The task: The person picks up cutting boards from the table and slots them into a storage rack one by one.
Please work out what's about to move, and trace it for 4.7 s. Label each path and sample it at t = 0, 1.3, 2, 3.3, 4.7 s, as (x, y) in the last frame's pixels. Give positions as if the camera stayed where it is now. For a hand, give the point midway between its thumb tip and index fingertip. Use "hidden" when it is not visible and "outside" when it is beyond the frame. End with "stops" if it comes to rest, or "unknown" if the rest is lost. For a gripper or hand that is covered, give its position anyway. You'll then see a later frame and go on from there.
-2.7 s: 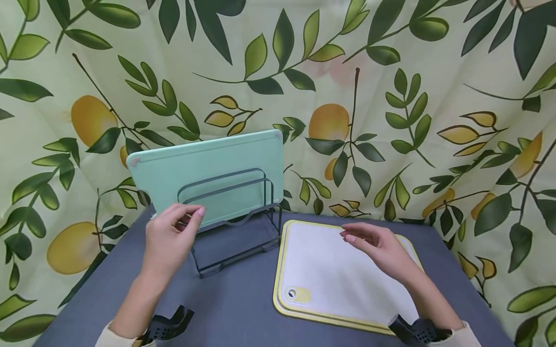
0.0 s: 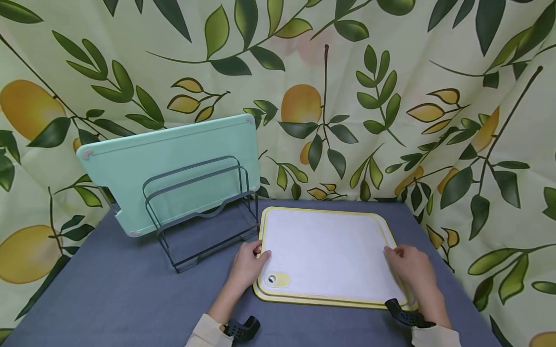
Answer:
white cutting board with yellow rim: (328, 254) (328, 252) (329, 251) (333, 248) (331, 238)
left hand: (268, 250) (267, 247) (266, 245) (267, 245) (259, 231)
right hand: (394, 255) (394, 248) (398, 251) (405, 242) (408, 235)

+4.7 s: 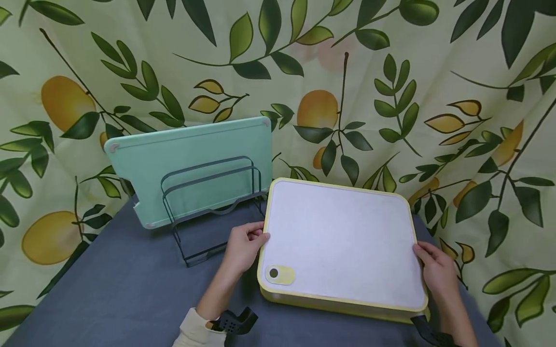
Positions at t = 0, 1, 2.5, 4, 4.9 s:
white cutting board with yellow rim: (341, 243) (325, 237) (305, 234) (238, 188) (209, 154)
left hand: (269, 231) (253, 226) (226, 235) (149, 203) (121, 172)
right hand: (421, 246) (406, 240) (384, 220) (323, 173) (296, 136)

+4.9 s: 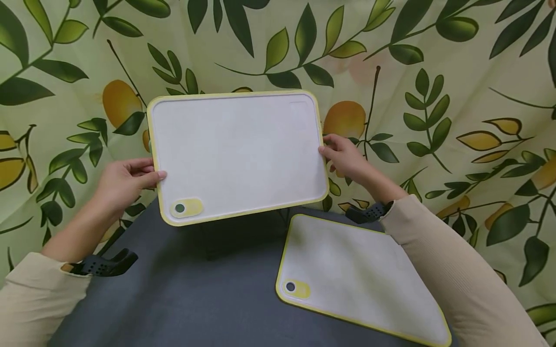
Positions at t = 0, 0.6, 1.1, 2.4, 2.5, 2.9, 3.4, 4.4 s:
white cutting board with yellow rim: (240, 156) (228, 137) (221, 126) (219, 126) (219, 129) (220, 138) (222, 149) (226, 164)
left hand: (162, 168) (149, 146) (144, 136) (147, 138) (146, 140) (149, 151) (153, 162) (159, 178)
right hand: (323, 144) (313, 131) (310, 120) (303, 122) (302, 124) (301, 133) (299, 142) (299, 155)

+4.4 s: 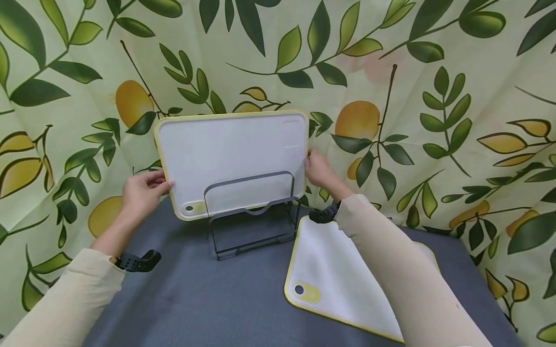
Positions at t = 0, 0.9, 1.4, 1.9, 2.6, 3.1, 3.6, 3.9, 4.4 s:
white cutting board with yellow rim: (236, 165) (239, 179) stops
left hand: (170, 178) (176, 194) (175, 199) (167, 199) (254, 233) (289, 243) (297, 249) (296, 249) (304, 257)
right hand: (309, 156) (309, 171) (312, 170) (343, 187) (404, 243) (433, 266) (459, 283) (461, 286) (450, 291)

